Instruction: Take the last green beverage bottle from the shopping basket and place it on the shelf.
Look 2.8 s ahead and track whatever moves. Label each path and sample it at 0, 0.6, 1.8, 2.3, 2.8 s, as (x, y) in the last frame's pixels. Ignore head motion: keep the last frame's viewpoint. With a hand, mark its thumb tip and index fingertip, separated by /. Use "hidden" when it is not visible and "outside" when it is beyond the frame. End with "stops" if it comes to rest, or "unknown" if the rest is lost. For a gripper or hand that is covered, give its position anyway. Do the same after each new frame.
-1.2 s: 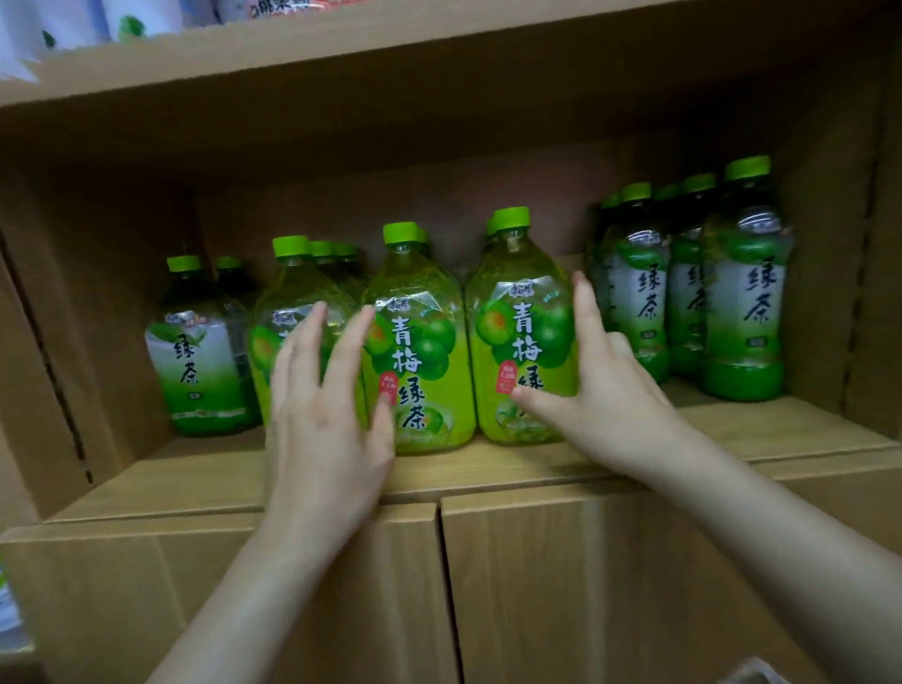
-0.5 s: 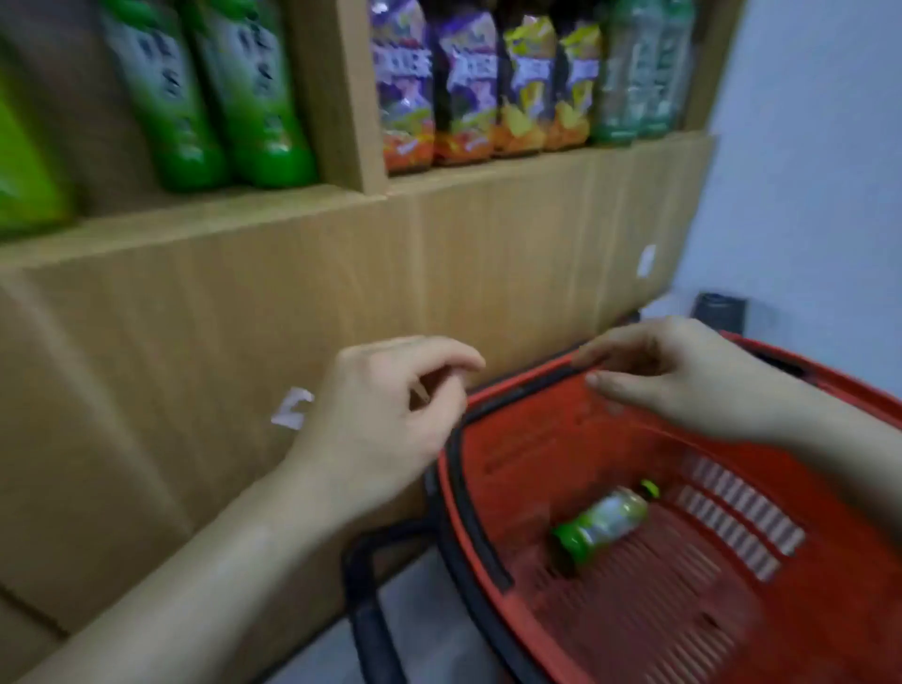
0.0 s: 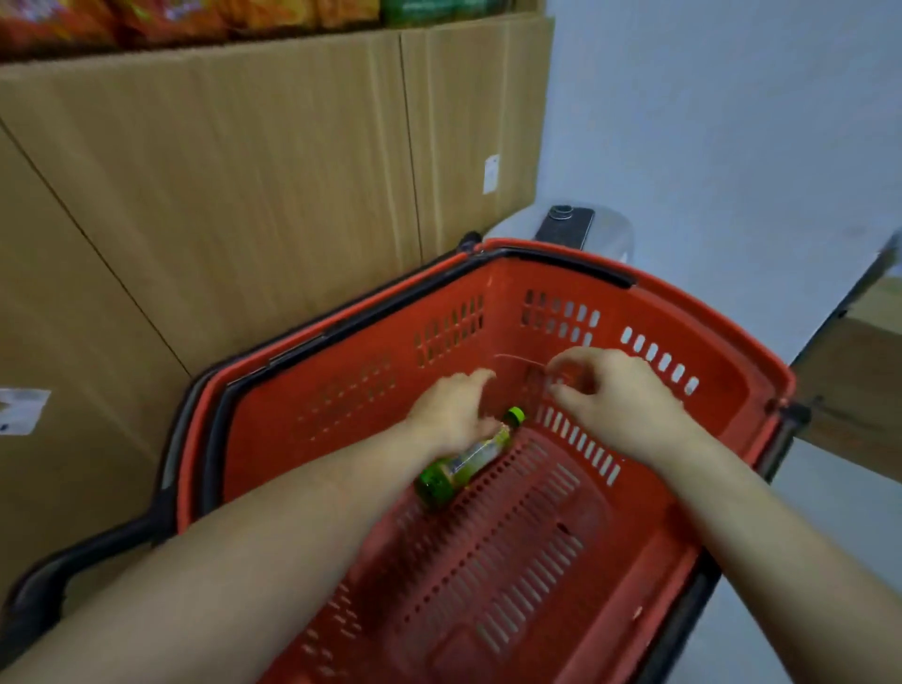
small green tea bottle: (469, 460) (512, 434) outside outside outside
left hand: (500, 421)/(491, 373) (497, 463)/(500, 424) outside outside outside
right hand: (553, 384)/(544, 370) (531, 367)/(561, 349) unknown

